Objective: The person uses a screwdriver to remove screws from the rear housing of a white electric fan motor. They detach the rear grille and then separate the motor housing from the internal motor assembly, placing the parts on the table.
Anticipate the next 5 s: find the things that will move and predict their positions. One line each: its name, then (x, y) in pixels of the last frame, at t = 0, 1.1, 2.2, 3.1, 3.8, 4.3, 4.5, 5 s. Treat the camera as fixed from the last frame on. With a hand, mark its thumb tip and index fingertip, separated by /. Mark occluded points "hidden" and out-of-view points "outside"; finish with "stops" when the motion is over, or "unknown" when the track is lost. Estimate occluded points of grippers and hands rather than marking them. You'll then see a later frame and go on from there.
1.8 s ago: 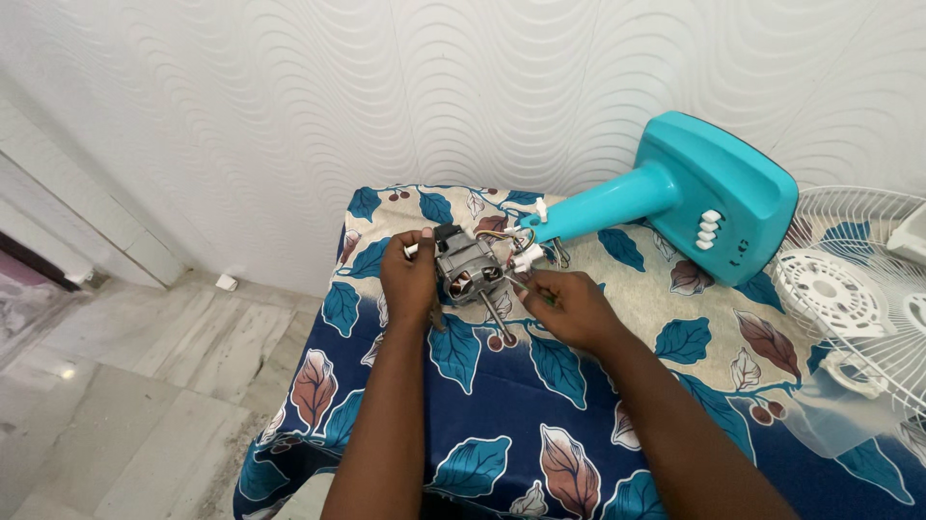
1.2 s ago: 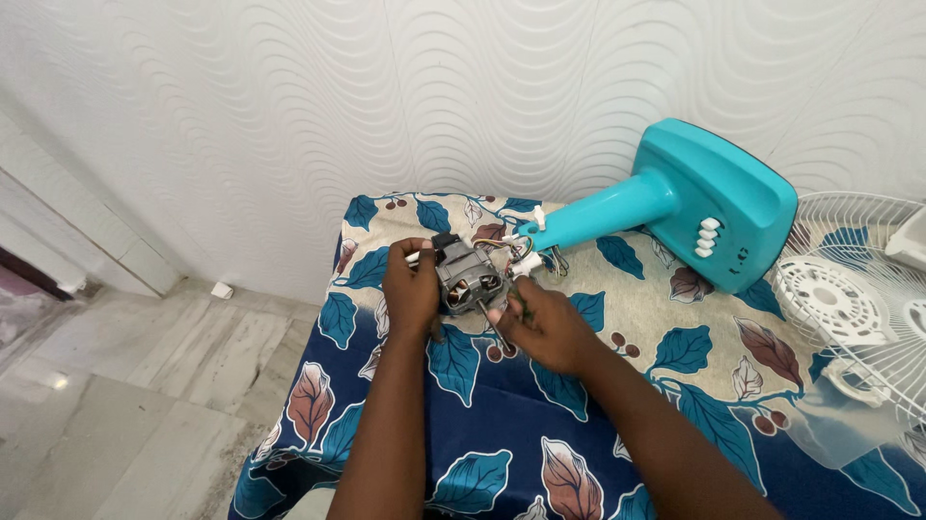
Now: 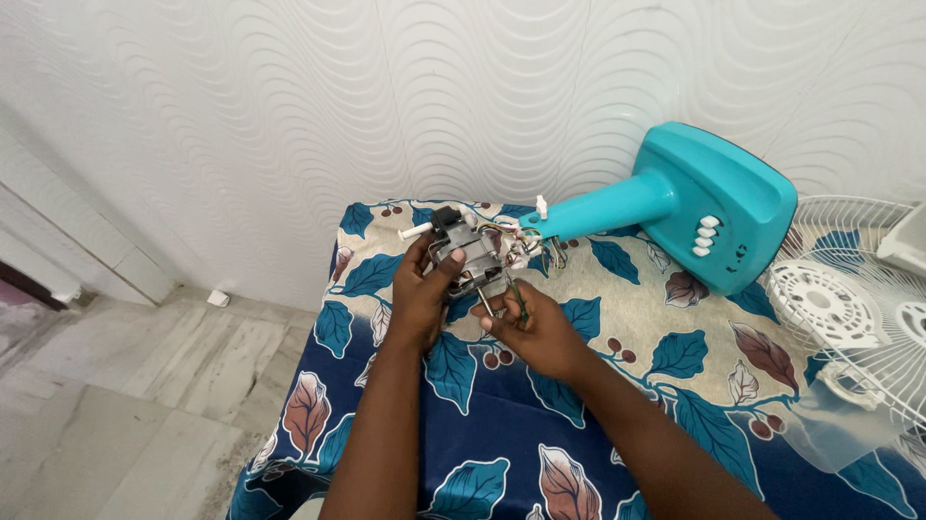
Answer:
grey metal fan motor with black gearbox: (466, 251) (470, 244) (485, 249) (480, 267) (472, 278) (473, 280) (473, 282) (476, 288)
green-handled screwdriver: (517, 299) (531, 293) (528, 294) (525, 299) (533, 295) (533, 298) (534, 298) (539, 293)
left hand: (459, 252)/(447, 230) (491, 267)/(437, 205) (503, 286)/(459, 221) (491, 290)/(461, 228) (474, 304)/(456, 234) (465, 320)/(450, 249) (461, 322)/(449, 257) (448, 322)/(452, 261)
right hand: (484, 322)/(501, 314) (496, 315)/(496, 287) (500, 313)/(508, 298) (501, 304)/(508, 269) (508, 303)/(508, 281) (505, 308)/(501, 287) (507, 308)/(503, 291) (517, 296)/(517, 303)

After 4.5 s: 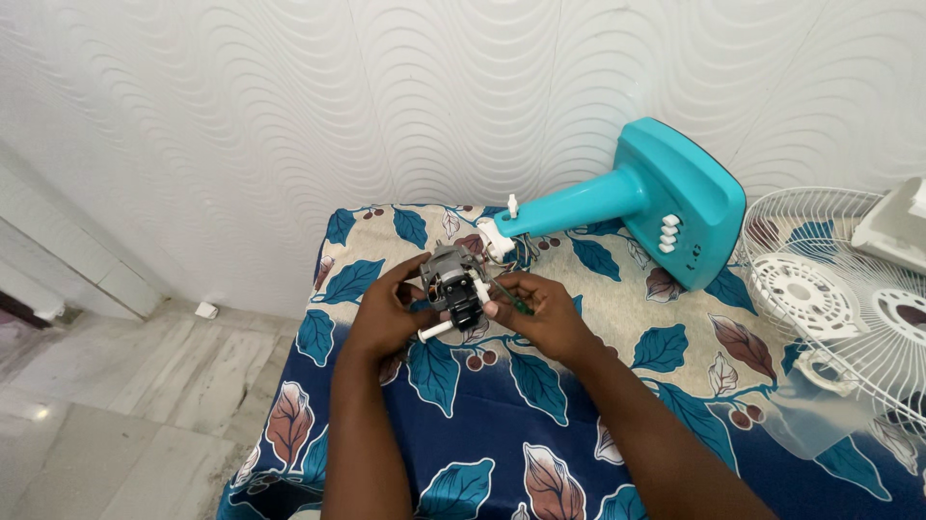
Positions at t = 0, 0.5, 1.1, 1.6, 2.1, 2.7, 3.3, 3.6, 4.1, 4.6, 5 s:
grey metal fan motor with black gearbox: (454, 285) (457, 291) (460, 294) (463, 296) (469, 301) stops
green-handled screwdriver: (514, 299) (519, 294) (523, 286) (523, 300) (530, 301) (549, 287) stops
left hand: (444, 325)/(430, 261) (431, 326)/(433, 264) (428, 289)/(426, 245) (455, 280)/(448, 247) (505, 337)/(482, 285) (501, 333)/(482, 294) (498, 335)/(484, 293) (502, 332)/(483, 294) (497, 333)/(483, 294) (498, 333)/(483, 292) (505, 335)/(483, 294)
right hand: (488, 309)/(484, 293) (498, 298)/(498, 304) (517, 295)/(506, 280) (527, 301)/(524, 295) (535, 307)/(533, 293) (550, 285)/(549, 280) (552, 281)/(551, 280) (549, 281)/(552, 291) (548, 277)/(551, 294) (548, 279)/(553, 296) (549, 288)/(549, 294)

